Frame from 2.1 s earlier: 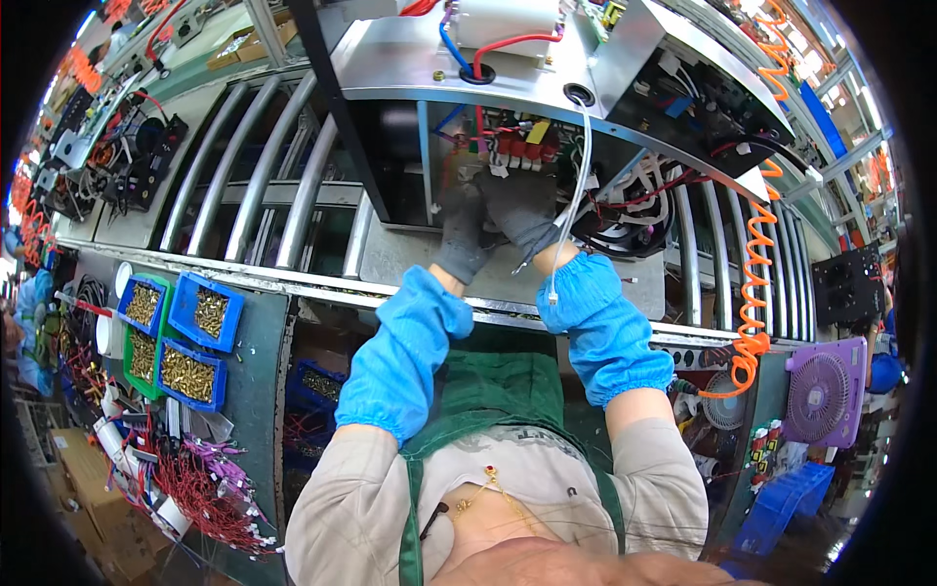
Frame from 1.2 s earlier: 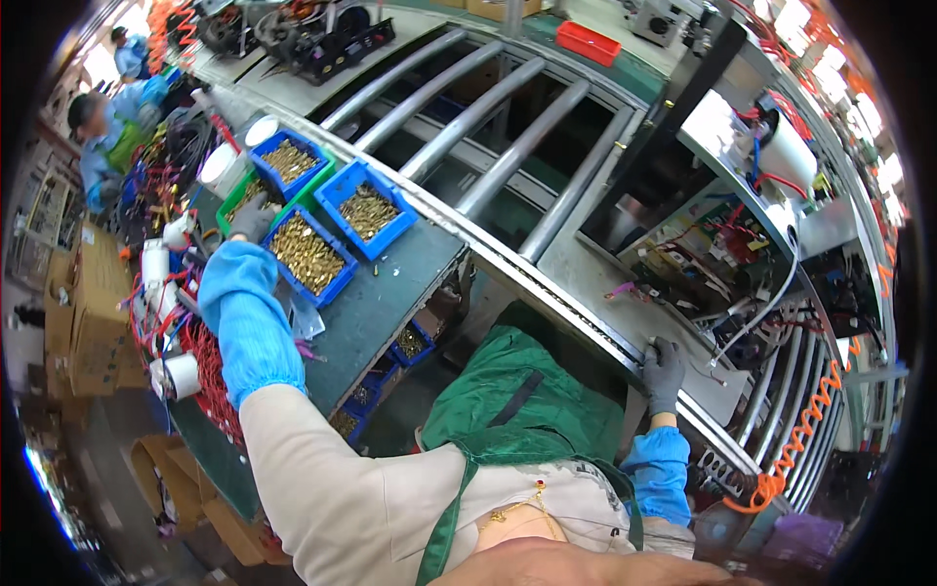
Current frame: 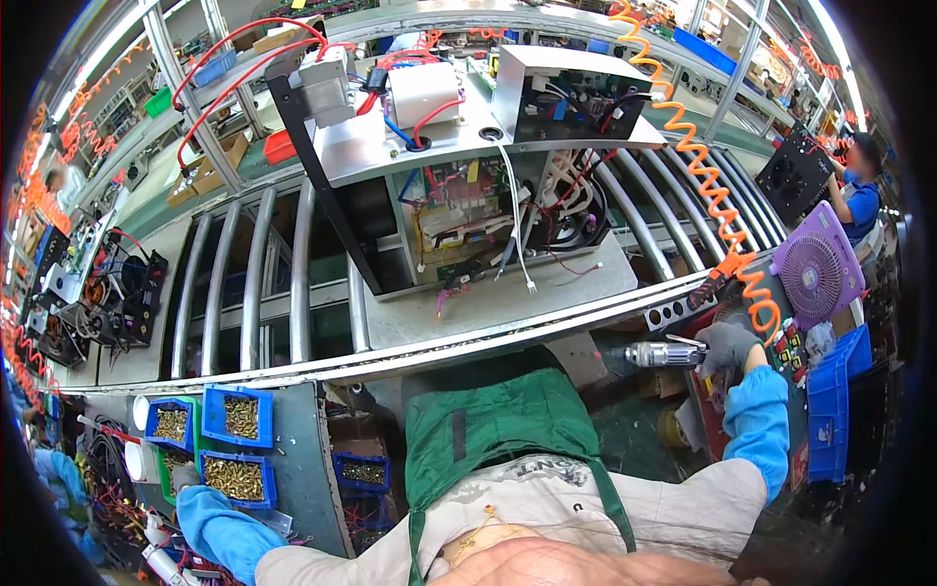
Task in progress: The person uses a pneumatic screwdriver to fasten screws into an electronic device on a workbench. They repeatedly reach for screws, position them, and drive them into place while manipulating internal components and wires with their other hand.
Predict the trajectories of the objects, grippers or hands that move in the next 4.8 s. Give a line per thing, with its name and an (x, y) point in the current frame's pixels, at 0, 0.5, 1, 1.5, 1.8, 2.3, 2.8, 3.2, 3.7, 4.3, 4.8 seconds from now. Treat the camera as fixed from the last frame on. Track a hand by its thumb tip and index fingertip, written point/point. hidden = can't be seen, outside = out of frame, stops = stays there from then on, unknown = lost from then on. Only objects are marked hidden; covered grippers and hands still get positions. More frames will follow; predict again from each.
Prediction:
silver pneumatic screwdriver with orange coiled hose: (676, 353) (579, 347) (598, 371) (582, 380) (582, 373) (579, 372) (563, 317) (543, 294) (522, 299) (528, 294) (556, 279)
left hand: (192, 468)/(187, 472) (165, 447)/(162, 446) (286, 321)/(289, 315) (482, 269)/(490, 279) (490, 268)/(498, 281) (513, 266)/(516, 283) (471, 214)/(474, 223) (478, 230)/(477, 214) (477, 233)/(472, 219) (479, 234)/(474, 224) (461, 245)/(464, 236)
right hand: (704, 380)/(702, 358) (570, 381)/(569, 372) (572, 364)/(555, 345) (573, 402)/(562, 349) (573, 395)/(562, 343) (596, 388)/(564, 347) (582, 323)/(572, 270) (569, 292)/(559, 244) (583, 261)/(534, 260) (573, 266)/(525, 270) (568, 277)/(521, 270)

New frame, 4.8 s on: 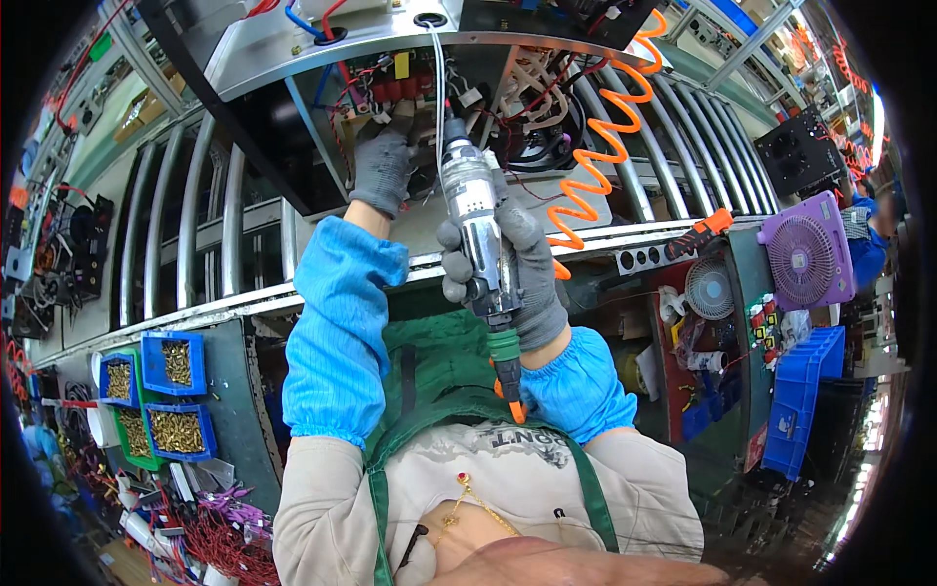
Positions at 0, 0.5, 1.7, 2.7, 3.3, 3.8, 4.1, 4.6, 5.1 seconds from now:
silver pneumatic screwdriver with orange coiled hose: (479, 230) (472, 223) (504, 219) (499, 218) (494, 219) (488, 223) (509, 261) (505, 268) (515, 265)
left hand: (404, 158)/(408, 148) (398, 159)/(407, 153) (432, 134)/(430, 128) (368, 116)/(363, 100) (367, 121)/(359, 113) (367, 121)/(355, 113) (400, 148)/(405, 152) (417, 148)/(424, 140) (425, 160)/(424, 144)
right hand: (521, 209)/(462, 193) (513, 201)/(471, 172) (558, 181)/(480, 185) (544, 183)/(479, 187) (533, 186)/(469, 188) (522, 189)/(473, 195) (539, 265)/(507, 208) (517, 274)/(501, 214) (551, 268)/(503, 223)

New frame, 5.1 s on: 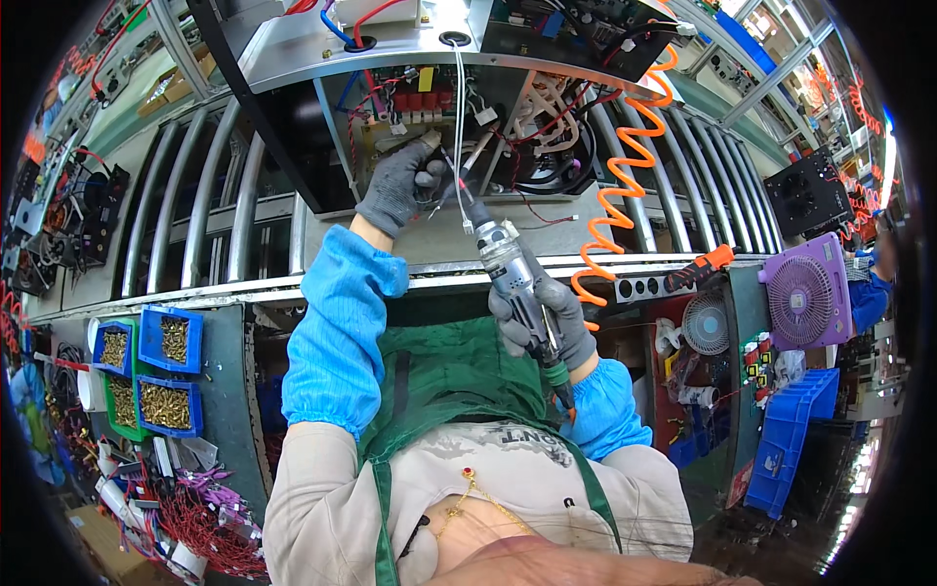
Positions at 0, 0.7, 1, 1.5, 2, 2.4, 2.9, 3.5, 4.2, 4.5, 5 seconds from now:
silver pneumatic screwdriver with orange coiled hose: (512, 281) (518, 264) (505, 245) (489, 244) (494, 257) (515, 282) (509, 288) (510, 294) (496, 272) (487, 257) (486, 253)
left hand: (436, 172)/(437, 157) (425, 143)/(433, 160) (416, 130)/(413, 147) (422, 154)/(422, 142) (415, 146)/(420, 157) (430, 162)/(432, 165) (434, 185)/(438, 175) (436, 145)/(438, 165) (441, 171)/(430, 151) (451, 167)/(437, 130) (445, 166)/(440, 155)
right hand: (547, 286)/(506, 240) (539, 269)/(517, 212) (523, 241)/(510, 188) (520, 218)/(475, 211) (517, 259)/(497, 209) (528, 296)/(519, 236) (514, 307)/(509, 239) (526, 306)/(506, 247) (493, 295)/(495, 225) (478, 275)/(480, 213) (501, 248)/(492, 197)

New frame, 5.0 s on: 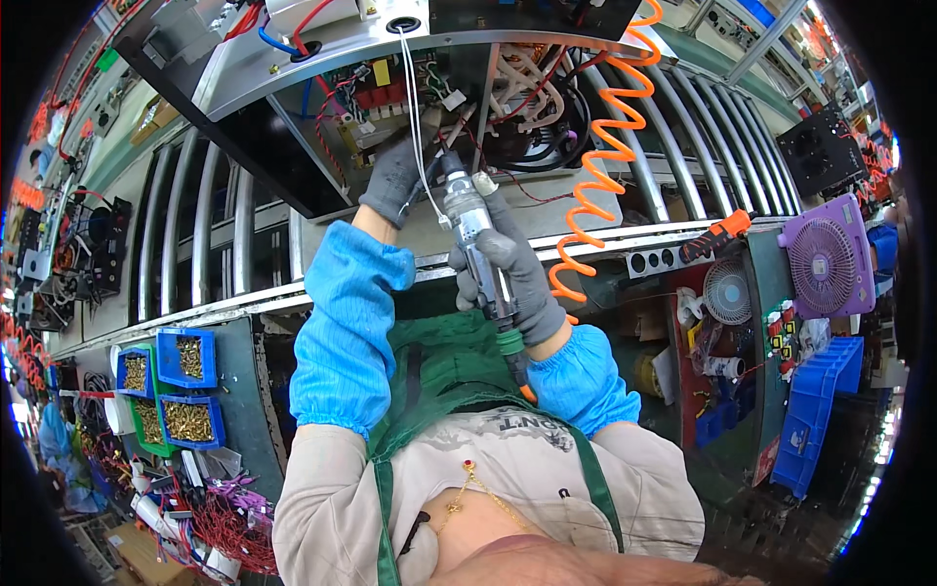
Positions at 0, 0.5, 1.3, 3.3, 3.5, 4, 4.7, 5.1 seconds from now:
silver pneumatic screwdriver with orange coiled hose: (477, 245) (464, 239) (464, 289) (441, 243) (438, 242) (442, 240) (412, 243) (410, 241)
left hand: (436, 153)/(430, 142) (393, 169)/(396, 168) (372, 152)/(384, 175) (358, 119)/(354, 126) (366, 120)/(364, 122) (364, 145)/(366, 145) (396, 144)/(380, 147) (384, 148)/(378, 150)
right hand: (490, 240)/(481, 183) (468, 231)/(474, 176) (466, 312)/(455, 236) (430, 264)/(446, 184) (425, 257)/(444, 180) (470, 232)/(447, 179) (426, 232)/(418, 183) (413, 230)/(424, 176)

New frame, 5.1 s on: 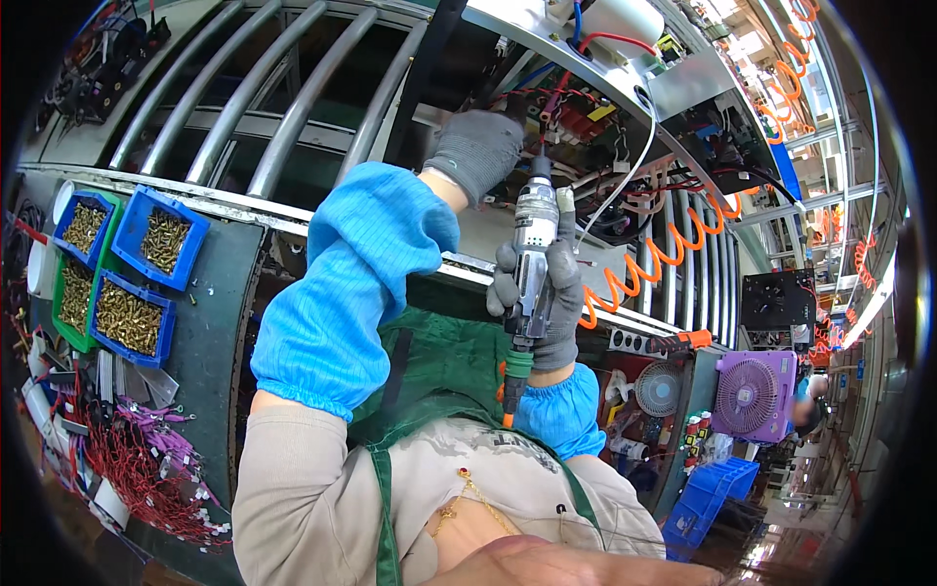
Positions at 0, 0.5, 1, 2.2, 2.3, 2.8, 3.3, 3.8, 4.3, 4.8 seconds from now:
silver pneumatic screwdriver with orange coiled hose: (533, 249) (521, 303) (520, 317) (539, 283) (537, 281) (517, 254) (490, 241) (528, 250) (532, 248) (544, 250)
left hand: (511, 148)/(498, 145) (479, 183)/(485, 186) (467, 156)/(469, 169) (552, 138)/(533, 161) (552, 137)/(528, 158) (541, 121)/(517, 137) (518, 85)/(561, 66) (527, 69)/(536, 67) (528, 69)/(522, 70) (526, 68)/(518, 68)
right hand: (562, 247)/(562, 202) (556, 325)/(538, 250) (539, 336)/(526, 268) (559, 305)/(553, 232) (560, 299)/(553, 229) (528, 258)/(542, 198) (481, 245)/(517, 190) (579, 255)/(560, 198) (584, 253)/(553, 200) (599, 246)/(555, 212)

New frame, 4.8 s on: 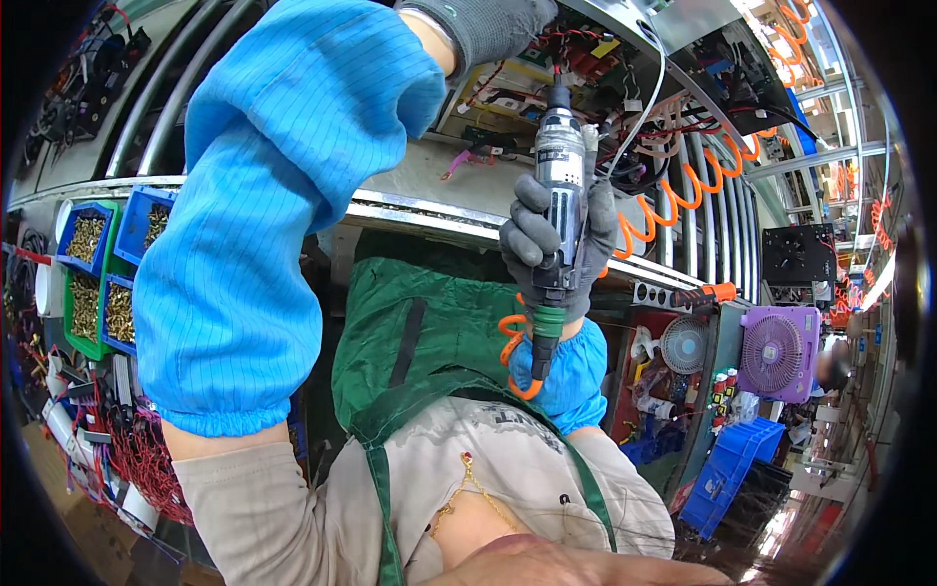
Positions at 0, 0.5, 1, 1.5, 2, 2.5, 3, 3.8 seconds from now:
silver pneumatic screwdriver with orange coiled hose: (558, 195) (562, 196) (529, 265) (543, 287) (552, 287) (570, 306) (550, 288) (554, 227)
small brass screw: hidden hidden hidden (499, 148) (499, 145) (512, 116) (472, 94) (532, 78)
left hand: (520, 11)/(512, 13) (525, 16)/(513, 19) (440, 160)/(452, 153) (490, 135)/(493, 145) (502, 128)/(505, 145) (547, 147)/(541, 108) (547, 97)/(557, 109) (519, 94)/(515, 87)
right hand: (616, 188)/(566, 154) (618, 188)/(587, 135) (559, 285)/(541, 209) (564, 310)/(547, 239) (570, 312)/(548, 238) (613, 354)/(558, 247) (622, 343)/(539, 233) (580, 259)/(561, 189)

